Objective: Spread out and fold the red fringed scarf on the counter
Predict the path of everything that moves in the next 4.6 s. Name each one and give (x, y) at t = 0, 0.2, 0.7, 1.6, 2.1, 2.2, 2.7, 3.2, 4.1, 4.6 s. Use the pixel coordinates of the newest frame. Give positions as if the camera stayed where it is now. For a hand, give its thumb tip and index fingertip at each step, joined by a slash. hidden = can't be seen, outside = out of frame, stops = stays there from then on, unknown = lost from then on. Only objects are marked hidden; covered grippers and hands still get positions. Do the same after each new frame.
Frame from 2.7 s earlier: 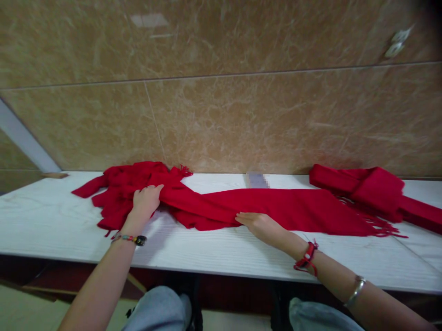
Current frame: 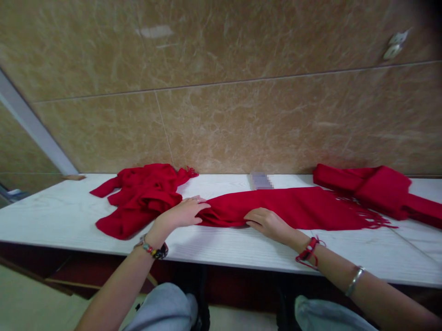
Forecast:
red fringed scarf: (227, 209) (229, 210) (233, 214) (250, 206) (253, 210) (254, 210) (250, 207) (249, 205) (244, 207) (246, 203)
right hand: (248, 224)/(242, 222) (256, 230)/(247, 220) (287, 230)/(274, 216) (293, 222)/(282, 206) unknown

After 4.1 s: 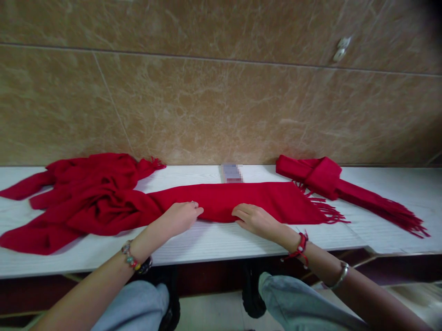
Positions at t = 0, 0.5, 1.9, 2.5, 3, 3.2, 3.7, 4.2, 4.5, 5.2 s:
red fringed scarf: (211, 200) (213, 196) (220, 197) (218, 194) (224, 200) (228, 196) (216, 203) (219, 202) (211, 204) (203, 205)
left hand: (192, 213)/(199, 215) (211, 215)/(214, 216) (213, 214)/(214, 216) (239, 230)/(242, 220) (220, 211)/(214, 201) (232, 211)/(232, 199) (200, 196)/(195, 186) (218, 204)/(217, 193) (190, 189)/(194, 185) (179, 185)/(183, 188)
right hand: (236, 219)/(233, 219) (238, 215)/(236, 215) (258, 212)/(256, 214) (265, 222)/(255, 221) (265, 221)/(256, 220) (263, 221)/(257, 223) (259, 218)/(262, 226) (244, 201)/(245, 189) (246, 203)/(248, 189) (219, 202)/(215, 191)

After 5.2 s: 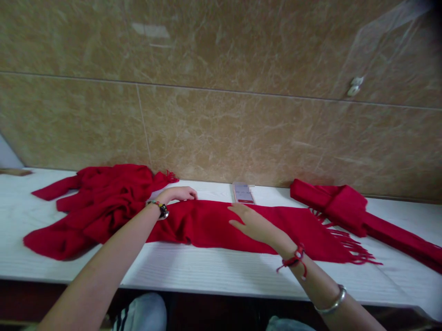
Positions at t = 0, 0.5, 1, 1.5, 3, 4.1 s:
red fringed scarf: (214, 224) (208, 216) (207, 215) (209, 214) (206, 218) (205, 219)
left hand: (192, 200)/(195, 203) (191, 208)/(193, 209) (189, 200)/(191, 202) (191, 197)/(193, 195) (172, 240)/(186, 232) (183, 236)/(190, 235)
right hand: (231, 224)/(228, 211) (205, 246)/(200, 229) unknown

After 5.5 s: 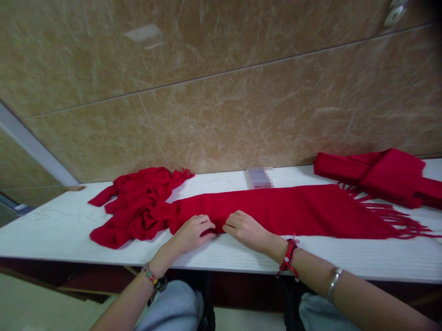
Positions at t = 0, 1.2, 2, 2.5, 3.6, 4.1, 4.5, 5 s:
red fringed scarf: (224, 207) (221, 208) (220, 211) (226, 214) (248, 211) (251, 211) (251, 212) (240, 212)
left hand: (212, 229)/(214, 228) (199, 193)/(201, 195) (205, 228)/(210, 210) (220, 228)/(216, 206) (240, 207)/(233, 195) (247, 209)/(237, 196) (246, 211)/(236, 197) (234, 215)/(225, 199)
right hand: (227, 231)/(228, 233) (226, 231)/(225, 234) (227, 237)/(220, 237) (233, 234)/(229, 214) (300, 197)/(293, 187) (322, 189)/(319, 182) (279, 224)/(271, 207) (259, 237)/(249, 220)

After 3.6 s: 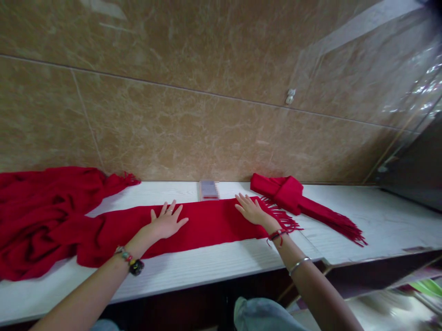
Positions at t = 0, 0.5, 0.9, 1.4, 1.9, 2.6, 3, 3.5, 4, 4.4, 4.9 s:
red fringed scarf: (195, 224) (198, 224) (196, 224) (185, 226) (171, 225) (165, 225) (163, 226) (161, 229) (153, 231) (149, 232) (156, 233)
left hand: (187, 220)/(181, 208) (193, 222)/(186, 208) (192, 224)/(185, 210) (178, 229)/(173, 212) (131, 253)/(153, 243) (135, 243)/(146, 246) (137, 250)/(140, 255) (130, 258)/(142, 257) (121, 278)/(148, 259) (116, 278)/(147, 258) (114, 286)/(148, 258)
right hand: (238, 209)/(234, 201) (253, 203)/(252, 197) (219, 235)/(215, 219) (199, 250)/(192, 233) (172, 260)/(171, 253) (168, 244)/(169, 249) (162, 255)/(163, 256) (166, 256)/(158, 260) (164, 248)/(155, 255) (163, 232)/(152, 236) (157, 214)/(158, 211)

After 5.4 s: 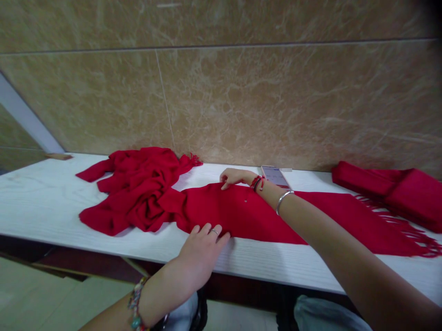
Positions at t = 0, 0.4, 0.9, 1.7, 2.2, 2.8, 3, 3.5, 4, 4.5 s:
red fringed scarf: (228, 210) (229, 210) (232, 210) (229, 210) (229, 210) (229, 211) (230, 210) (235, 213) (241, 211) (244, 211)
left hand: (210, 252)/(229, 234) (214, 244)/(233, 231) (216, 251)/(238, 234) (208, 252)/(226, 235) (213, 256)/(226, 234) (211, 255)/(225, 232) (216, 230)/(227, 222) (225, 228)/(221, 209) (235, 229)/(221, 204) (232, 233)/(220, 203)
right hand: (224, 190)/(221, 187) (231, 191)/(227, 189) (240, 190)/(235, 188) (217, 190)/(215, 187) (219, 188)/(214, 185) (220, 188)/(217, 185) (221, 186)/(220, 182) (228, 197)/(224, 187) (251, 205)/(248, 193) (266, 229)/(259, 209)

